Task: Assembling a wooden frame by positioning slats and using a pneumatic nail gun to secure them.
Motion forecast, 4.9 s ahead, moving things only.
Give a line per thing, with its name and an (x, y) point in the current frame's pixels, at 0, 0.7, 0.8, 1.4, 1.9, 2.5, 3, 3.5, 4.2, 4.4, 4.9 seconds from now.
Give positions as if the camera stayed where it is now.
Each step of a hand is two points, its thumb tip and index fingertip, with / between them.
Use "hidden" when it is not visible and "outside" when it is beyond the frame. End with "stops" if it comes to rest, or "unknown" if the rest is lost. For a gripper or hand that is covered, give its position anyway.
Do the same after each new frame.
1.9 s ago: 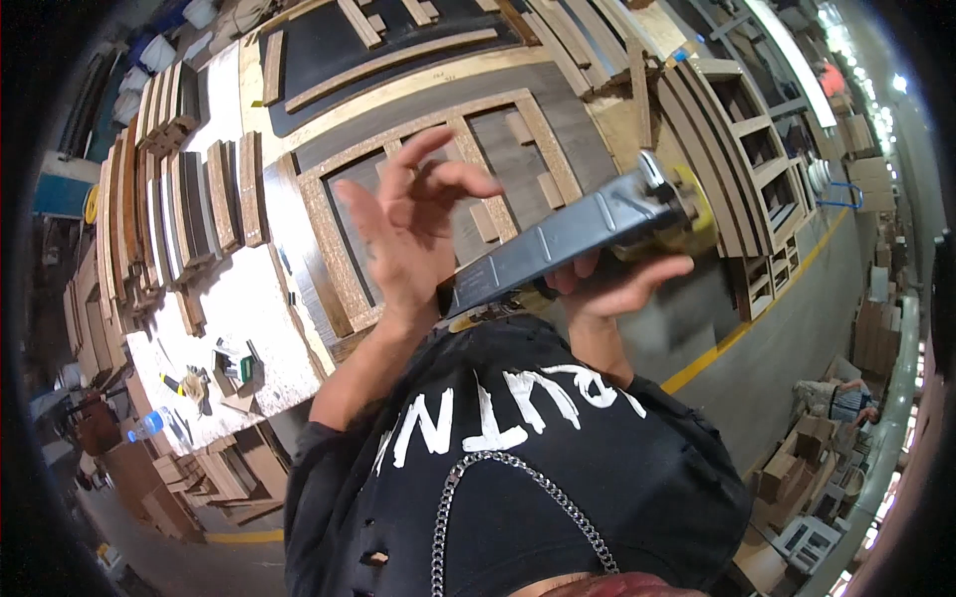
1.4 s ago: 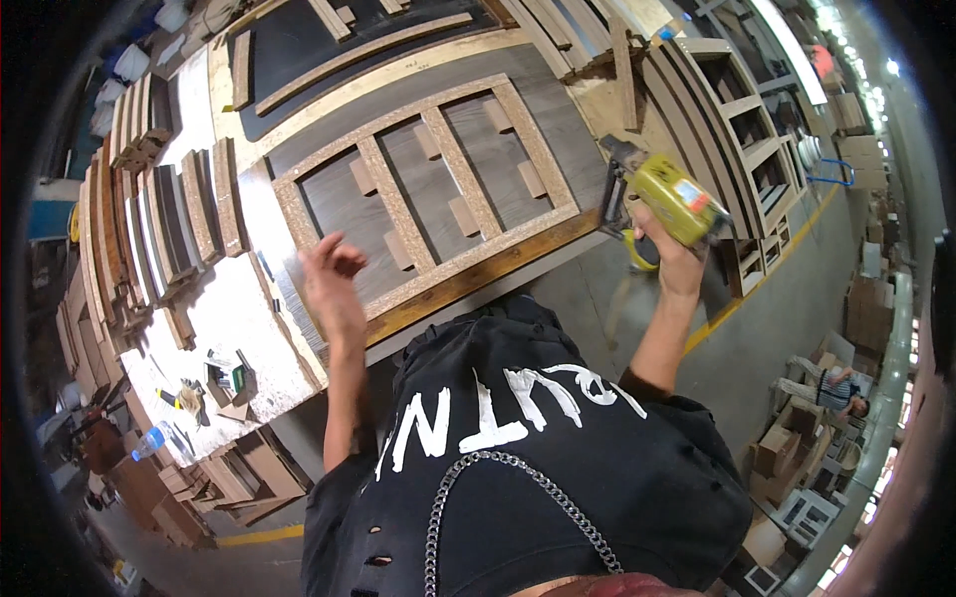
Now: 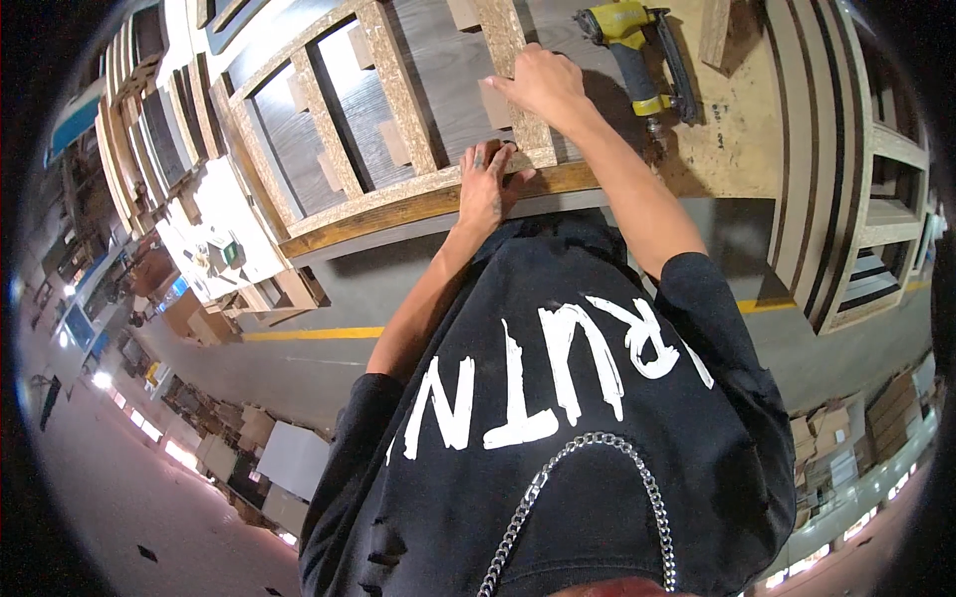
ladder-like wooden slat frame: (373, 104) (379, 98) (380, 96) (381, 99) (379, 99) (378, 99) (374, 99) (378, 101) (402, 92) (394, 95) (383, 98)
left hand: (531, 174)/(512, 147) (522, 173)/(510, 148) (522, 174)/(510, 149) (527, 172)/(512, 148) (527, 171)/(511, 148) (524, 169)/(513, 148) (521, 170)/(514, 148) (528, 167)/(520, 146) (547, 156)/(539, 143) (546, 155)/(540, 144) (546, 153)/(533, 137)
right hand: (489, 84)/(528, 79) (487, 82)/(527, 72) (499, 92)/(535, 90) (550, 174)/(552, 142) (550, 169)/(552, 142) (550, 164)/(551, 144) (545, 149)/(557, 139) (551, 146)/(560, 137) (572, 131)/(581, 127) stops

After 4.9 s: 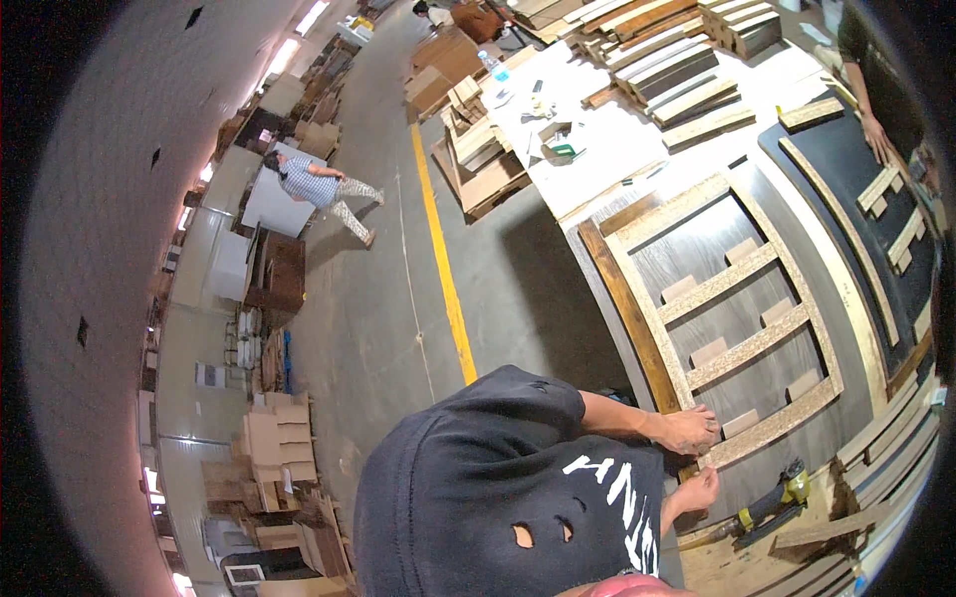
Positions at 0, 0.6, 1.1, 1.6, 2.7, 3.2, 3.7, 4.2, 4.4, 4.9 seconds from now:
yellow pneumatic nail gun: (780, 500) (780, 500) (780, 500) (780, 500) (780, 500) (780, 500) (780, 500) (762, 517) (716, 503) (708, 490)
ladder-like wooden slat frame: (724, 316) (724, 321) (742, 340) (745, 336) (737, 336) (734, 333) (733, 332) (706, 333) (698, 335) (688, 336)
left hand: (694, 456)/(704, 444) (732, 464)/(752, 465) (736, 456)/(757, 458) (738, 457)/(759, 458) (739, 460)/(760, 460) stops
right hand: (712, 464)/(712, 468) (698, 470)/(703, 467) (698, 464)/(705, 470) (697, 461)/(706, 466) (696, 468)/(704, 468) (699, 470)/(706, 468) (749, 501)/(759, 517) (747, 518)/(745, 527) (696, 520)/(713, 511) (696, 516)/(716, 490)

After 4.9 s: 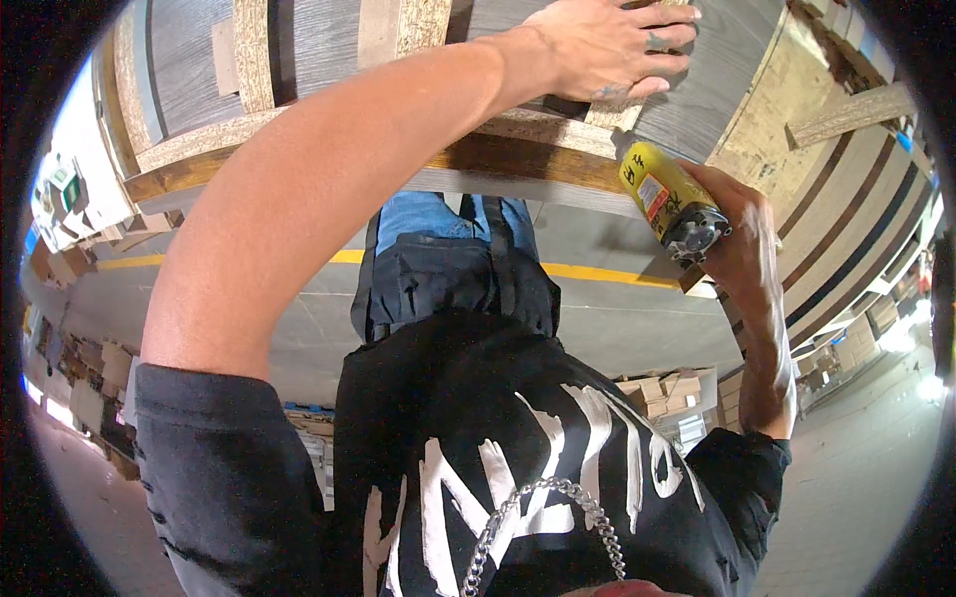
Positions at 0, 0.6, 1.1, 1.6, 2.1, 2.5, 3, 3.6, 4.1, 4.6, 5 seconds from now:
yellow pneumatic nail gun: (669, 199) (669, 198) (667, 196) (669, 191) (673, 193) (674, 193) (680, 205) (657, 187) (727, 240) (746, 110) (760, 64)
ladder-like wooden slat frame: (347, 37) (353, 34) (350, 35) (350, 38) (349, 40) (348, 43) (368, 35) (346, 49) (346, 24) outside outside
right hand: (679, 220)/(674, 164) (674, 223)/(672, 163) (677, 221)/(674, 167) (677, 224)/(675, 164) (676, 226)/(674, 169) (677, 226)/(674, 170) (677, 231)/(672, 172) (661, 224)/(659, 162) (710, 271)/(727, 219) (730, 131)/(764, 109) outside

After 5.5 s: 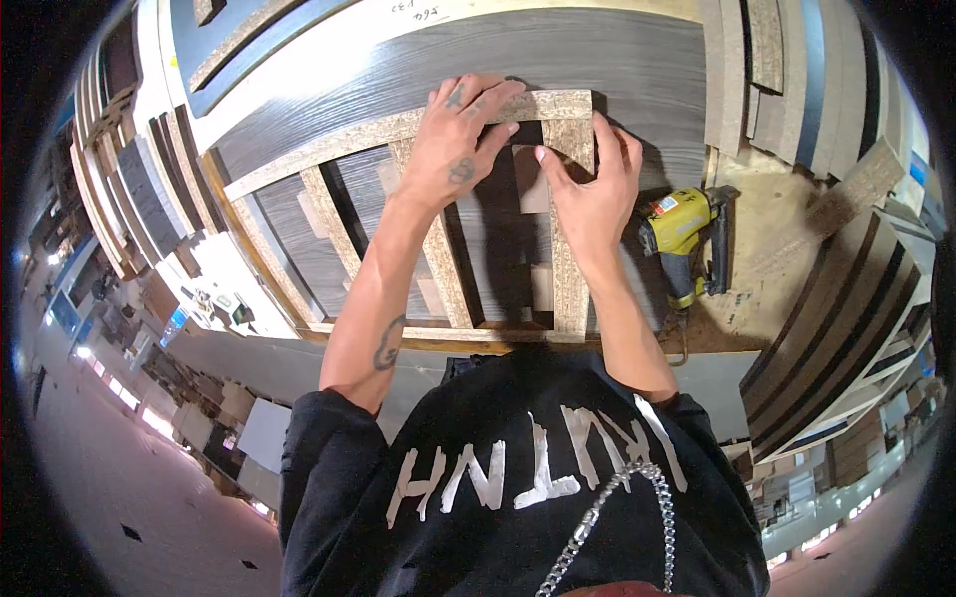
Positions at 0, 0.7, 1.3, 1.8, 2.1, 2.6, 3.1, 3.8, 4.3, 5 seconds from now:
yellow pneumatic nail gun: (687, 236) (687, 236) (687, 236) (687, 236) (687, 236) (735, 242) (662, 167) (651, 143) (657, 142) (647, 141)
left hand: (514, 126)/(520, 87) (510, 126)/(522, 90) (510, 125)/(525, 88) (511, 124)/(525, 88) (514, 125)/(521, 87) (568, 161)/(523, 85) (565, 143)/(535, 80) stops
right hand: (543, 153)/(594, 117) (542, 154)/(591, 121) (543, 153)/(594, 116) (544, 155)/(595, 122) (567, 193)/(597, 169) (710, 275)/(735, 248) (676, 196)/(647, 134) (680, 184)/(635, 120) (684, 180)/(654, 126) (674, 184)/(649, 126)

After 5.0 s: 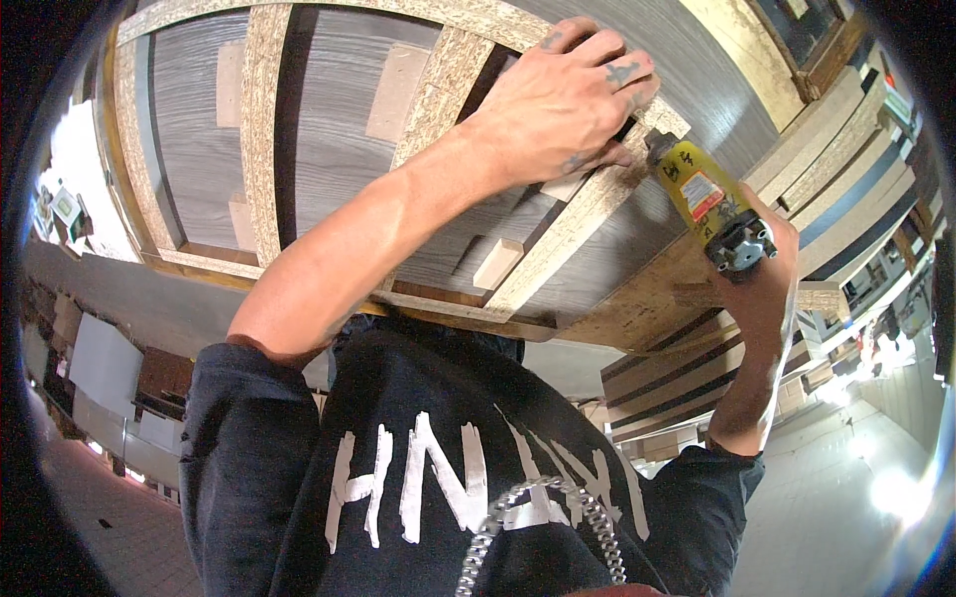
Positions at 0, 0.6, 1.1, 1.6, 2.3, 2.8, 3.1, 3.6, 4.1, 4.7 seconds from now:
yellow pneumatic nail gun: (708, 201) (703, 194) (696, 191) (677, 274) (642, 269) stops
ladder-like wooden slat frame: (366, 154) (362, 155) (360, 158) (356, 195) (357, 158) (363, 131) (357, 131) (363, 138) (369, 124) (444, 102)
left hand: (625, 145)/(644, 82) (622, 139)/(645, 79) (618, 139)/(645, 79) (357, 82)/(353, 25) (183, 244)/(176, 224) (228, 263)/(226, 239) (316, 219)/(289, 174) (461, 175)/(395, 83) (470, 174)/(411, 80) (493, 168)/(465, 73)
right hand: (703, 243)/(715, 191) (702, 241)/(716, 191) (698, 234)/(706, 185) (645, 278)/(681, 264) (568, 223)/(598, 226) (561, 229)/(579, 223) (528, 215)/(581, 228) (537, 222)/(582, 242) (563, 200)/(608, 218) (629, 188)/(650, 214)

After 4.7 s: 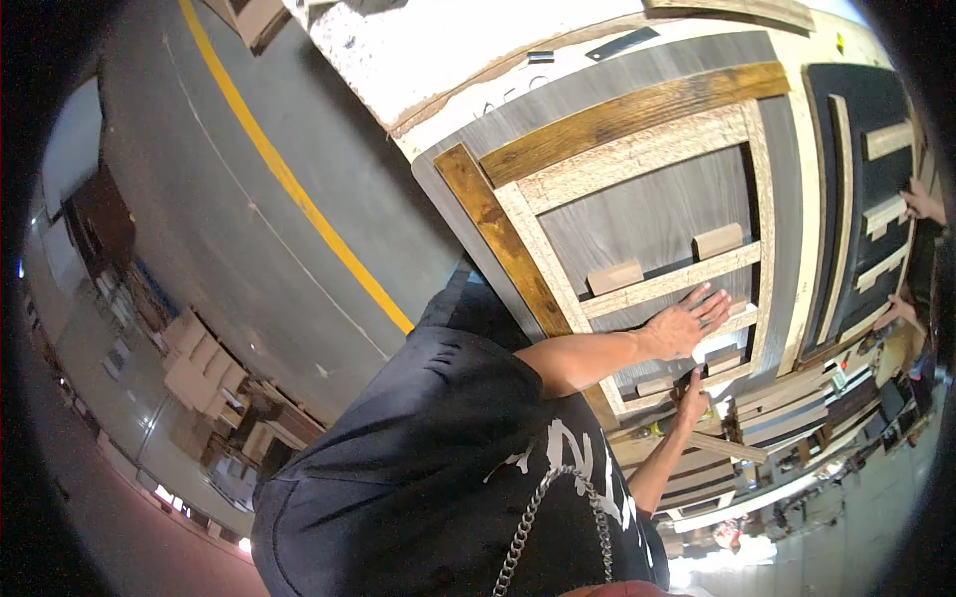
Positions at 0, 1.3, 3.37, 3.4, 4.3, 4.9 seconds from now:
ladder-like wooden slat frame: (657, 269) (668, 286) (671, 293) (670, 294) (677, 300) (677, 299)
left hand: (698, 346)/(731, 312) (678, 327)/(712, 281) (749, 280)/(763, 263) (749, 279)/(763, 264) (760, 283)/(768, 267) (755, 289)/(765, 276)
right hand: (698, 373)/(691, 388) (682, 366)/(682, 381) (681, 367)/(680, 386) (680, 368)/(680, 386) (665, 380)/(663, 393) (662, 380)/(663, 394)

